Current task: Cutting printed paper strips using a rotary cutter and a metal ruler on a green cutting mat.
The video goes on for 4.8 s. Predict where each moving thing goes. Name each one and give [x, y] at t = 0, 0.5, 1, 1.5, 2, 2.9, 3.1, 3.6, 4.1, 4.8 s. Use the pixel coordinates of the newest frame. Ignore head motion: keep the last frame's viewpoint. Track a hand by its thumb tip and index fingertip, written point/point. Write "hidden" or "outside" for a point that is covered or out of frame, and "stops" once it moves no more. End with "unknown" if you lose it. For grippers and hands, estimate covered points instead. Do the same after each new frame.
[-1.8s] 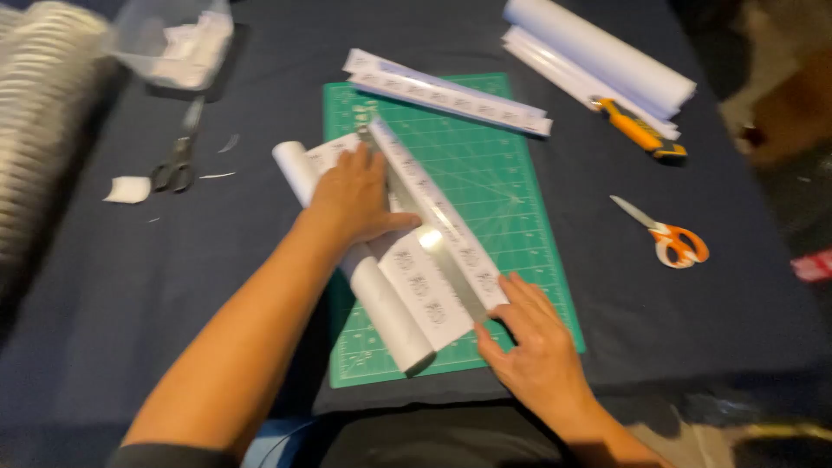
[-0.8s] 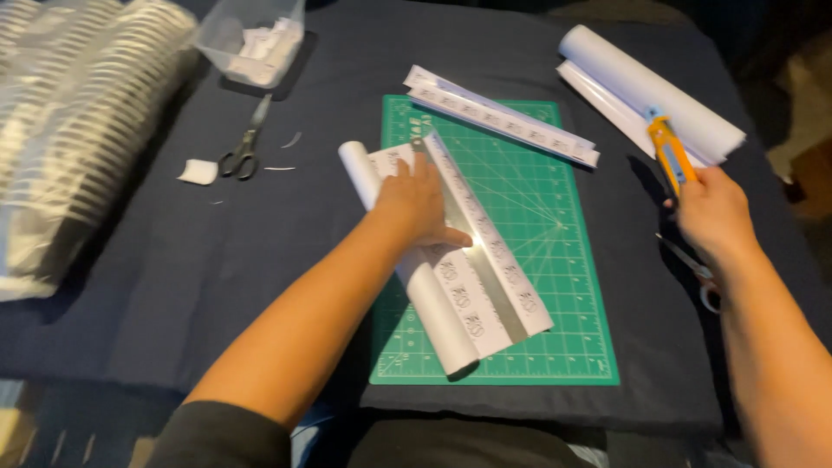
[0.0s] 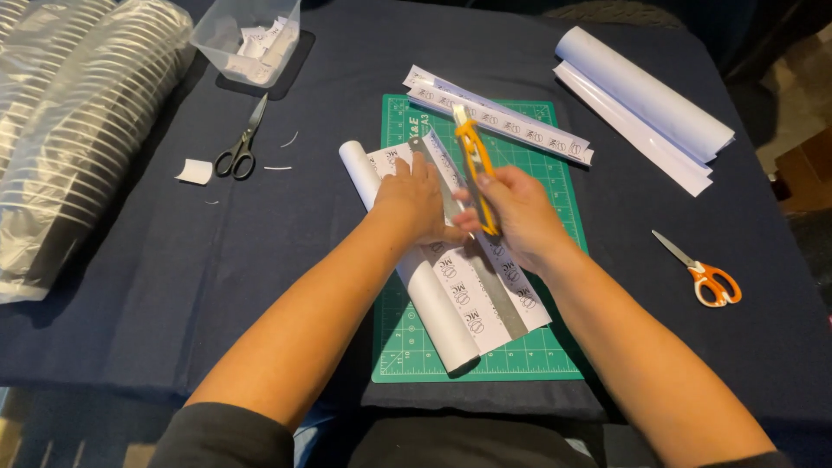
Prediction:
yellow and black utility knife: [477, 169] [455, 160] [443, 160] [438, 156] [444, 168] [488, 245] [499, 262] [531, 320] [555, 368] [552, 283]
right hand: [477, 175]/[474, 177] [463, 177]/[463, 151] [454, 181]/[449, 153] [452, 179]/[442, 156] [458, 187]/[448, 164] [505, 276]/[490, 232] [521, 297]/[503, 253] [550, 376]/[535, 316] [583, 435]/[564, 368] [537, 309]/[560, 297]

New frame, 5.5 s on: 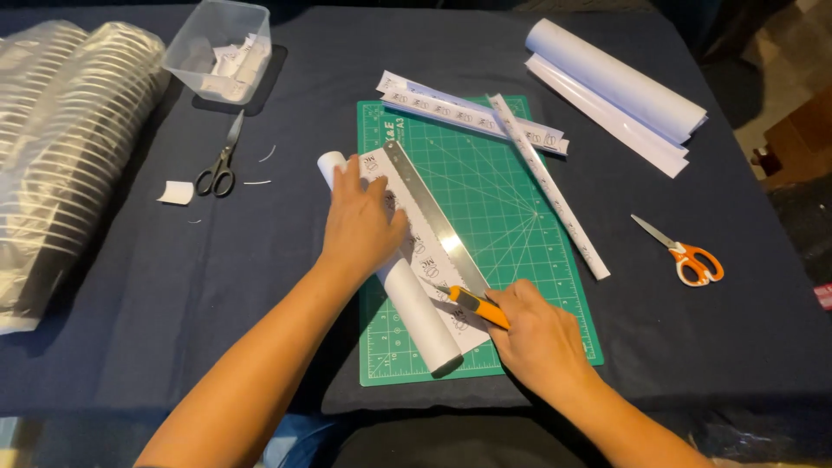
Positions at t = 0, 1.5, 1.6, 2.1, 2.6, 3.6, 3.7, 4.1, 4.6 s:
yellow and black utility knife: [478, 307] [475, 302] [471, 307] [470, 311] [477, 329] [474, 352] stops
left hand: [400, 209]/[381, 182] [422, 214]/[403, 177] [424, 213]/[401, 178] [428, 211]/[400, 160] stops
right hand: [490, 324]/[488, 291] [481, 319]/[484, 290] [478, 323]/[480, 290] [482, 326]/[480, 291] [488, 343]/[492, 316] [495, 355]/[495, 342] [492, 354]/[494, 341] stops

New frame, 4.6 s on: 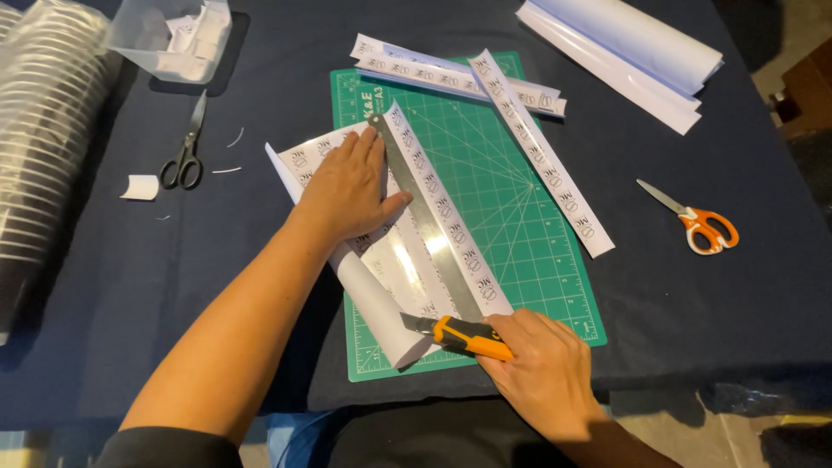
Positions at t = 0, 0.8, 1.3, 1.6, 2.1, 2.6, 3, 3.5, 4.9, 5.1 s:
yellow and black utility knife: [471, 338] [472, 337] [471, 337] [471, 337] [470, 337] [471, 338] [470, 338] [472, 337] [395, 138] [402, 135]
left hand: [411, 194]/[381, 134] [412, 192]/[381, 133] [412, 192]/[380, 136] [413, 193]/[381, 136] [413, 193]/[382, 136] [412, 193]/[381, 135] [411, 194]/[381, 136] [419, 209]/[384, 136] [432, 230]/[388, 147] [436, 233]/[389, 146]
right hand: [483, 341]/[489, 327] [486, 342]/[491, 326] [484, 340]/[491, 325] [484, 341]/[491, 326] [487, 342]/[490, 324] [483, 342]/[491, 326] [483, 345]/[490, 327] [487, 342]/[491, 324] [411, 167]/[402, 131] [414, 163]/[409, 126]

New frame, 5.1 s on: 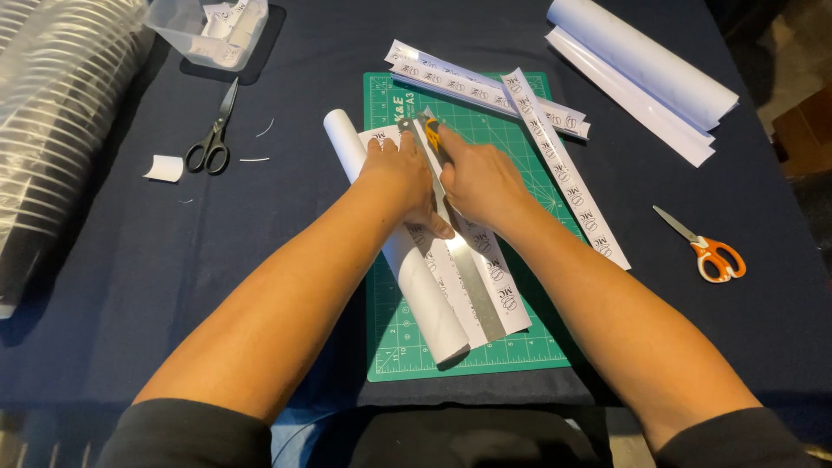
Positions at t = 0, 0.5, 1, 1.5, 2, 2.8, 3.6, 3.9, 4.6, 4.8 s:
yellow and black utility knife: [435, 140] [430, 143] [431, 149] [450, 188] [478, 250] [523, 353] [582, 328] [520, 266] [651, 211] [620, 202]
printed paper strip: [564, 169] [564, 169] [564, 169] [564, 169] [564, 169] [564, 169] [564, 169] [564, 169] [564, 169] [547, 175]
printed paper strip: hidden hidden hidden hidden hidden [470, 216] [470, 216] [466, 215] [569, 168] [564, 170]
left hand: [459, 239]/[417, 151] [446, 238]/[415, 148] [443, 236]/[417, 148] [455, 238]/[414, 153] [461, 242]/[418, 171] [463, 243]/[422, 177] [463, 241]/[422, 166] [464, 242]/[417, 163] [460, 242]/[414, 153] [458, 239]/[414, 156]
right hand: [447, 169]/[442, 132] [443, 171]/[436, 139] [447, 179]/[438, 145] [470, 221]/[457, 185] [496, 289]/[474, 232] [553, 421]/[536, 352] [585, 364]/[591, 336] [511, 294]/[522, 259] [618, 229]/[638, 230] [603, 224]/[616, 215]

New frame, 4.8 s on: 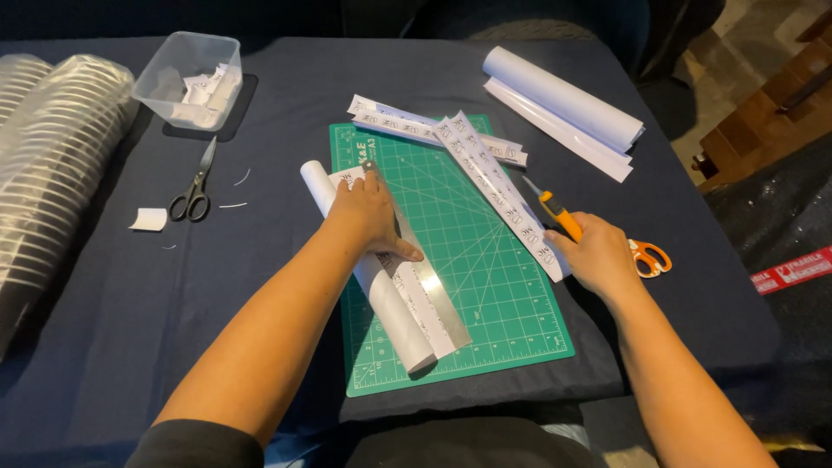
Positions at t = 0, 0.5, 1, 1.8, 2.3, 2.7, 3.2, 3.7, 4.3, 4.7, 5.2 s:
yellow and black utility knife: [560, 216] [520, 141] [446, 200] [451, 213] [455, 215] [451, 218] [446, 219] [451, 253] [483, 328] [483, 336] [486, 343]
metal ruler: [416, 256] [416, 256] [417, 253] [457, 238] [463, 235] [460, 237] [450, 242] [442, 238] [435, 238] stops
curled printed paper sheet: [386, 268] [386, 268] [388, 266] [417, 250] [427, 255] [420, 246] [416, 246] [415, 246] stops
printed paper strip: [497, 199] [450, 148] hidden hidden hidden hidden hidden hidden hidden hidden hidden
printed paper strip: [510, 192] [456, 137] [437, 132] stops
left hand: [424, 261]/[379, 192] [426, 263]/[379, 189] [422, 253]/[378, 185] [373, 220]/[340, 185] [401, 269]/[390, 264] [373, 232]/[368, 239] [385, 197]/[378, 196] [421, 209]/[399, 172] [418, 216]/[392, 168] stops
right hand: [549, 236]/[559, 227] [524, 177]/[518, 155] [444, 227]/[452, 214] [448, 240]/[458, 226] [461, 239]/[458, 222] [461, 240]/[454, 224] [452, 239]/[449, 225] [459, 270]/[456, 248] [492, 339]/[487, 303] [495, 344]/[489, 313] [497, 347]/[498, 323]

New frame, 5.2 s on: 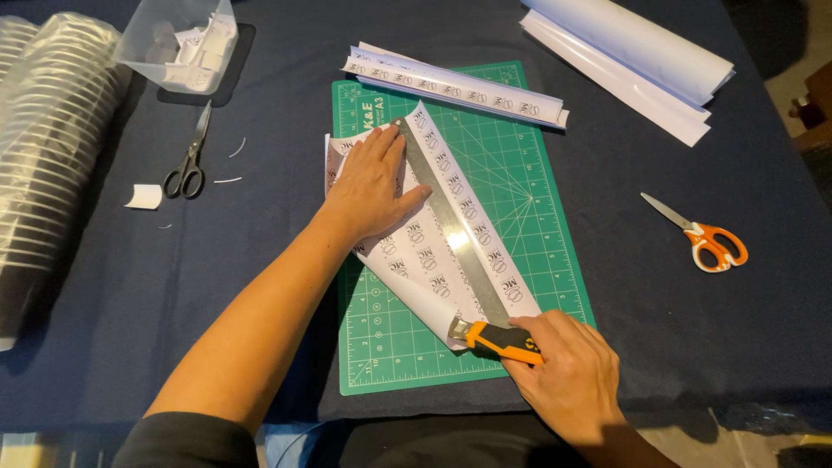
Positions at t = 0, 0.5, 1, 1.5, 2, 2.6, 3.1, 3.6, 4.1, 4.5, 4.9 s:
yellow and black utility knife: [502, 342] [501, 347] [500, 346] [500, 344] [497, 347] [498, 345] [498, 345] [499, 344] [548, 251] [444, 154] [426, 141]
left hand: [428, 188]/[401, 133] [428, 188]/[405, 133] [427, 186]/[402, 134] [428, 186]/[402, 134] [428, 187]/[403, 133] [428, 188]/[403, 135] [429, 188]/[404, 133] [447, 222]/[412, 146] [462, 245]/[413, 144] [463, 246]/[412, 152] [459, 244]/[412, 154]
right hand: [514, 347]/[516, 321] [514, 351]/[519, 331] [514, 350]/[517, 330] [508, 348]/[517, 328] [503, 350]/[516, 330] [504, 350]/[517, 334] [506, 347]/[517, 335] [504, 347]/[518, 337] [549, 276]/[548, 239] [454, 182]/[446, 134] [436, 162]/[428, 126]

